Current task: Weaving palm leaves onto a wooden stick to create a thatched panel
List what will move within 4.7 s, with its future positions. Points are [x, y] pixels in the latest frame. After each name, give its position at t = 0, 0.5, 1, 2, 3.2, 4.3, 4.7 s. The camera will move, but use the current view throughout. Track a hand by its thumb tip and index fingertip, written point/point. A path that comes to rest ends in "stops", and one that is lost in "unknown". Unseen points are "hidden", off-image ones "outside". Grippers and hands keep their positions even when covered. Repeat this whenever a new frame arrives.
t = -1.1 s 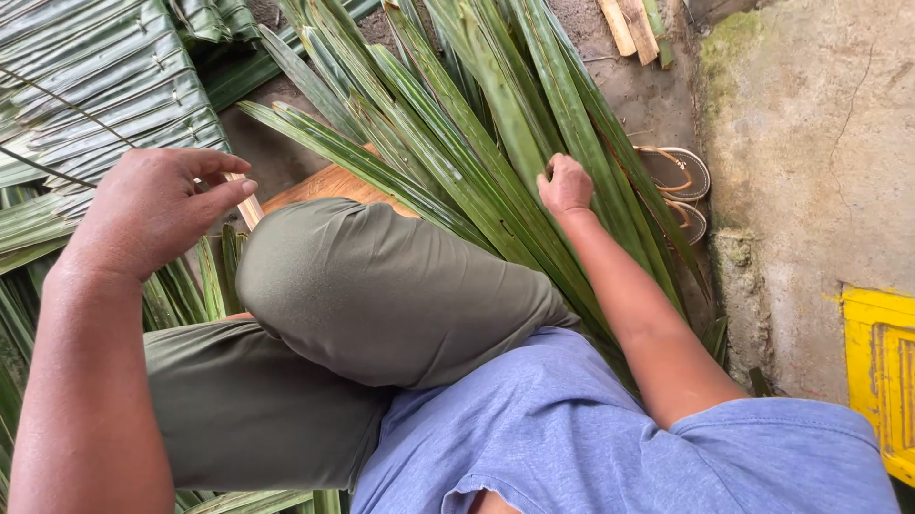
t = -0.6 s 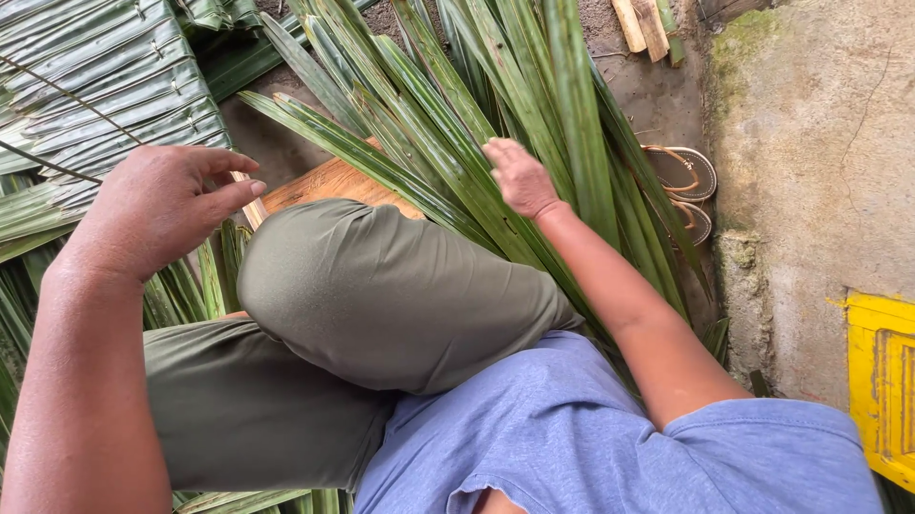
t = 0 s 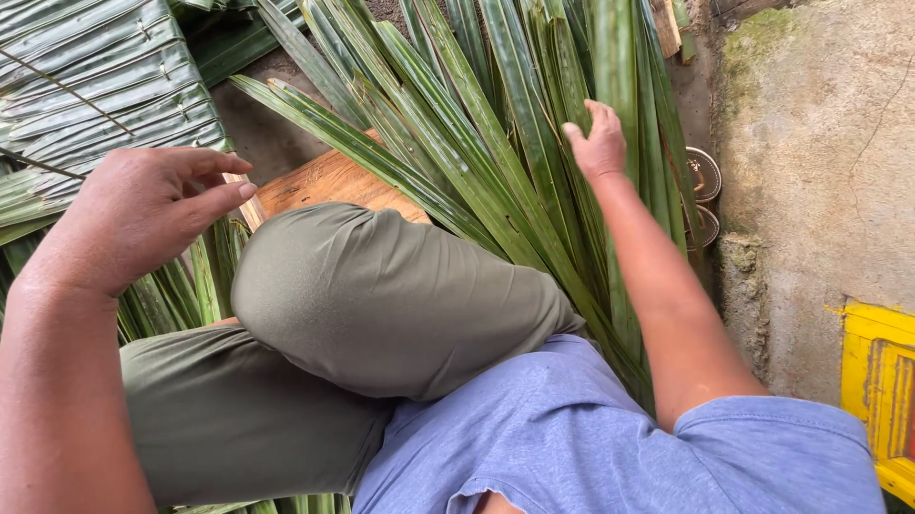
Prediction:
broad dark green palm leaf: [415, 188] [415, 188] [415, 188] [415, 188] [360, 196] [330, 143] [307, 145]
narrow folded green palm leaf: hidden [580, 168] [606, 176] [557, 189] [546, 174] stops
long light green palm leaf: [619, 140] [599, 116] stops
left hand: [233, 194]/[234, 174] [235, 191]/[232, 175] [234, 192]/[232, 176] [223, 217]/[224, 202] [257, 137]/[256, 147] [153, 61]/[155, 54] [157, 68]/[149, 62]
right hand: [564, 128]/[584, 103] [554, 136]/[589, 112] [588, 125]/[594, 111] [436, 169]/[443, 133] [422, 156]/[422, 120] [440, 155]/[438, 128] [483, 126]/[477, 122]

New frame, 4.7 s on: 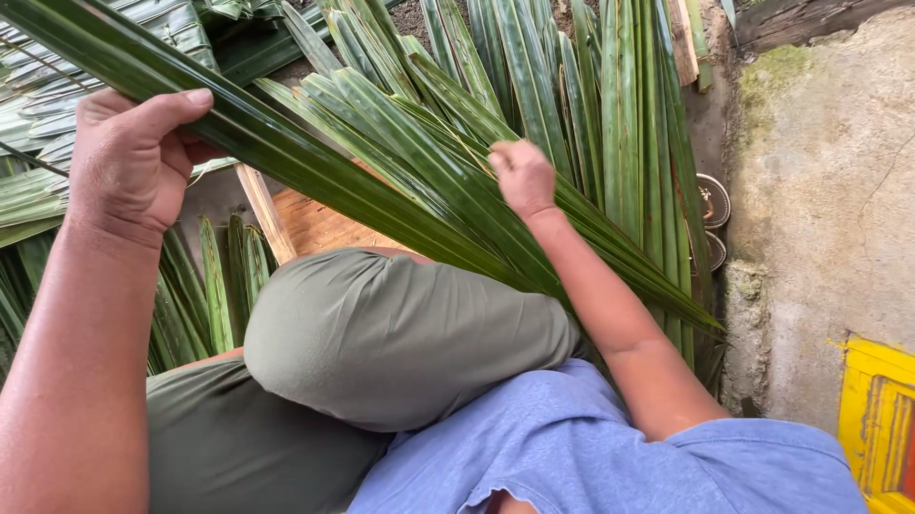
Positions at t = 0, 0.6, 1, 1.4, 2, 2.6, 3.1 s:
broad dark green palm leaf: [329, 174] [352, 184] [371, 188] [390, 188] [389, 185] [395, 178] [400, 181]
narrow folded green palm leaf: [576, 208] [541, 182] [539, 195] [476, 232] [378, 265] [308, 301] [309, 311]
left hand: [193, 102]/[185, 96] [225, 110]/[220, 102] [234, 112]/[232, 106] [266, 118]/[265, 108] [280, 117]/[270, 128] [290, 125]/[285, 130] [292, 138]/[288, 121]
right hand: [498, 157]/[493, 152] [507, 129]/[507, 134] [516, 102]/[520, 99] [464, 106]/[450, 40] [379, 151]/[384, 117] [345, 157]/[356, 150] [339, 162]/[340, 150]

